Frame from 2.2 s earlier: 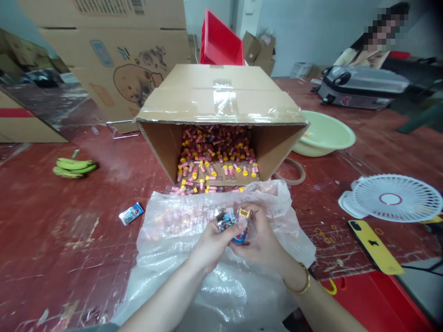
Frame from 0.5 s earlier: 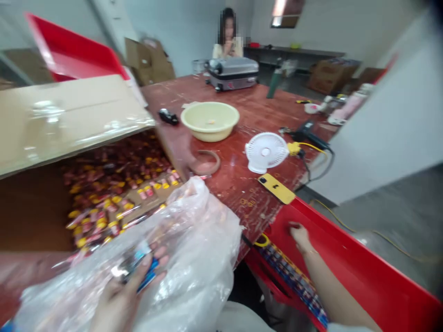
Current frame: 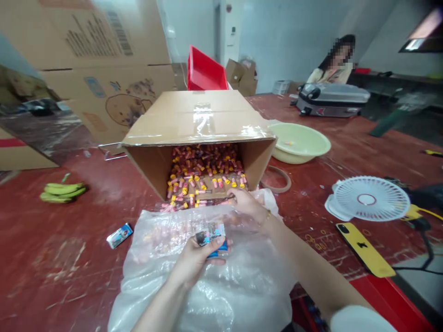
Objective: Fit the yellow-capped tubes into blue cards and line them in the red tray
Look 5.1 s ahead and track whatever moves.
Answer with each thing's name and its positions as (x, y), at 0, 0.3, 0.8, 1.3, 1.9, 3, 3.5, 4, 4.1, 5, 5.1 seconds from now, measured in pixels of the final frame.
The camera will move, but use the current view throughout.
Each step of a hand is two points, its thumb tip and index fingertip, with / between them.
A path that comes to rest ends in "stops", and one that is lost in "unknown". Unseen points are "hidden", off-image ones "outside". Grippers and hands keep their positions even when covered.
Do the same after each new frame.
stack of blue cards: (213, 242) (206, 241) (211, 238) (213, 235) (210, 234) hidden hidden (215, 231) (215, 232) (209, 234) (210, 234)
yellow-capped tube: hidden (227, 193) (228, 213) (226, 231) (230, 231) (332, 282) (333, 280) (336, 286) hidden hidden hidden
left hand: (225, 235)/(225, 238) (219, 238)/(218, 240) (225, 240)/(222, 230) (226, 224)/(231, 223) (228, 232)/(228, 224) unknown
right hand: (231, 201)/(230, 200) (225, 196)/(222, 191) (223, 212)/(227, 208) (216, 258)/(225, 225) (218, 253)/(228, 224) (343, 272)/(344, 273) (343, 272)/(344, 272) (369, 282)/(371, 286) (381, 278)/(390, 282) (230, 187)/(233, 185) (234, 186)/(237, 189)

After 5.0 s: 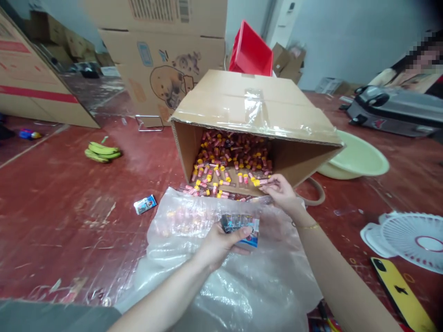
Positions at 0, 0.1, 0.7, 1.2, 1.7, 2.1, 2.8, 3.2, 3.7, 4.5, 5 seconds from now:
stack of blue cards: (241, 229) (241, 229) (240, 232) (242, 236) (242, 240) (250, 235) (254, 235) (255, 233) (252, 228) (255, 232) (251, 234)
yellow-capped tube: (262, 183) (268, 191) (274, 217) (282, 211) (265, 222) (261, 235) (274, 240) outside (350, 319) hidden hidden
left hand: (253, 227)/(250, 221) (254, 228)/(252, 223) (256, 233)/(254, 227) (264, 250)/(254, 245) (264, 241)/(260, 240) (271, 229)/(270, 229) (278, 248)/(270, 238) (266, 230)/(266, 223) (261, 225)/(260, 219) (275, 238)/(260, 217) (271, 235)/(261, 235)
right hand: (262, 185)/(265, 183) (275, 186)/(276, 190) (281, 215)/(276, 215) (277, 224)/(288, 211) (267, 220)/(272, 215) (249, 262)/(262, 224) (276, 244)/(287, 231) outside (366, 317)/(364, 316) unknown

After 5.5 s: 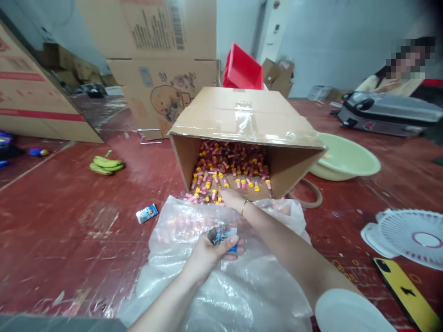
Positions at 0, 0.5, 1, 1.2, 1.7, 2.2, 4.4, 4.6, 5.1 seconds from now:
stack of blue cards: (224, 238) (219, 234) (227, 231) (226, 235) (236, 226) (236, 227) (235, 234) (231, 230) (242, 236)
yellow-capped tube: hidden (220, 182) (244, 210) (241, 215) (251, 230) (254, 232) hidden hidden hidden
yellow-capped tube: hidden hidden hidden hidden hidden hidden (259, 184) (265, 185) (267, 202)
left hand: (240, 237)/(239, 240) (234, 232)/(232, 236) (247, 239)/(239, 234) (242, 228)/(243, 229) (255, 230)/(257, 230) (257, 233)/(257, 228) (247, 232)/(244, 230) (244, 226)/(243, 226) (255, 234)/(252, 235)
right hand: (216, 198)/(218, 194) (222, 194)/(216, 183) (245, 215)/(248, 205) (245, 216)/(247, 210) (239, 246)/(253, 220) (247, 250)/(263, 222) (249, 184)/(251, 183) (261, 186)/(262, 184) (271, 207)/(274, 198)

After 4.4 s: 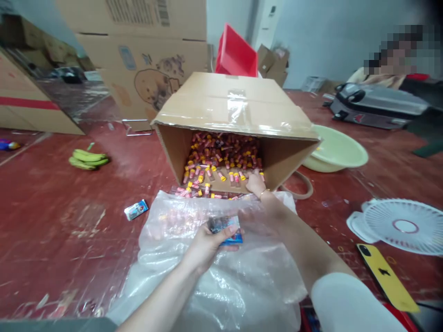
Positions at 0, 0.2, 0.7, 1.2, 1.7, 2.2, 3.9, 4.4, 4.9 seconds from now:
stack of blue cards: (227, 230) (223, 225) (234, 231) (232, 231) (238, 236) (238, 229) (248, 237) (257, 245) (250, 243)
yellow-capped tube: (252, 177) (255, 177) (258, 196) (251, 215) (248, 220) (257, 231) hidden hidden (394, 331)
left hand: (239, 227)/(236, 225) (235, 221)/(235, 221) (247, 228)/(244, 230) (254, 238)/(243, 235) (253, 225)/(253, 223) (258, 233)/(255, 227) (259, 230)/(257, 226) (278, 241)/(261, 232) (273, 244)/(258, 240)
right hand: (242, 177)/(244, 176) (254, 179)/(254, 177) (263, 201)/(266, 192) (257, 213)/(258, 209) (251, 228)/(253, 213) (241, 248)/(255, 221) unknown

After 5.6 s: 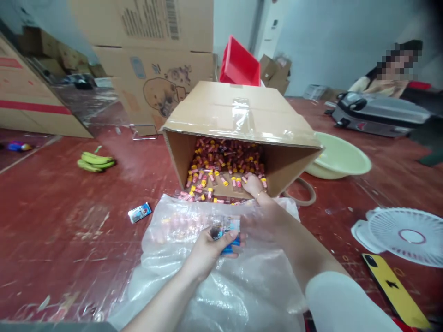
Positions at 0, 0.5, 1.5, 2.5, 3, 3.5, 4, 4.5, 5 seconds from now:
stack of blue cards: (227, 233) (238, 236) (239, 232) (249, 253) (253, 243) (251, 244) (244, 239) (236, 233) (237, 235)
yellow-capped tube: (244, 181) (272, 201) (248, 234) (302, 245) (343, 308) outside hidden hidden hidden
yellow-capped tube: hidden (265, 183) (265, 183) (265, 183) (265, 183) (265, 183) (262, 184) (257, 189) (252, 211)
left hand: (240, 229)/(240, 231) (255, 240)/(251, 229) (256, 222)/(256, 221) (255, 234)/(260, 235) (273, 243)/(258, 227) (268, 237)/(257, 232) (256, 232)/(250, 236) (245, 224)/(243, 232) (252, 235)/(242, 232)
right hand: (240, 174)/(242, 174) (277, 202)/(280, 193) (238, 257)/(251, 222) (310, 245)/(316, 242) unknown

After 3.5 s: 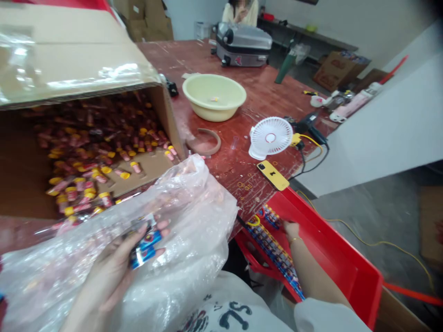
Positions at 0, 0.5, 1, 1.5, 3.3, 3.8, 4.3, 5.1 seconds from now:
stack of blue cards: (144, 243) (125, 250) (115, 248) (118, 250) (153, 246) (150, 233) (143, 240) (104, 261)
yellow-capped tube: (170, 155) (167, 160) (146, 173) (123, 211) (262, 200) (285, 229) (281, 233) (281, 233)
yellow-capped tube: hidden hidden hidden (175, 152) (175, 152) (175, 152) (175, 152) (165, 156)
left hand: (158, 224)/(158, 221) (129, 234)/(140, 237) (116, 233)/(130, 238) (132, 238)/(128, 239) (161, 237)/(162, 220) (158, 231)/(149, 231) (147, 232)/(149, 233) (104, 252)/(123, 245)
right hand: (288, 212)/(291, 211) (163, 163)/(161, 160) (127, 178)/(132, 163) (108, 223)/(97, 205) (264, 198)/(271, 192) (289, 218)/(291, 219) (290, 211)/(293, 210) (146, 163)/(150, 154)

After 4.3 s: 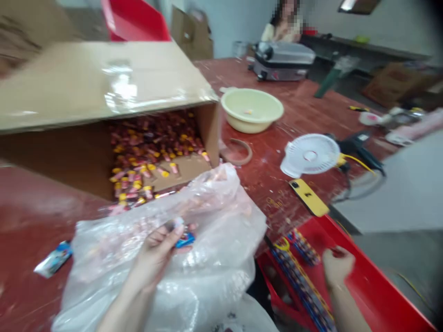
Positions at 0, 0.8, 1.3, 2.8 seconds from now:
stack of blue cards: (181, 233) (150, 244) (156, 238) (169, 234)
yellow-capped tube: (206, 157) (197, 159) (183, 201) (195, 221)
left hand: (186, 227)/(185, 228) (154, 236)/(164, 234) (172, 234)/(169, 228) (182, 234)/(186, 224)
right hand: (325, 237)/(328, 236) (183, 163)/(186, 156) (163, 217)/(162, 198) (183, 235)/(195, 214)

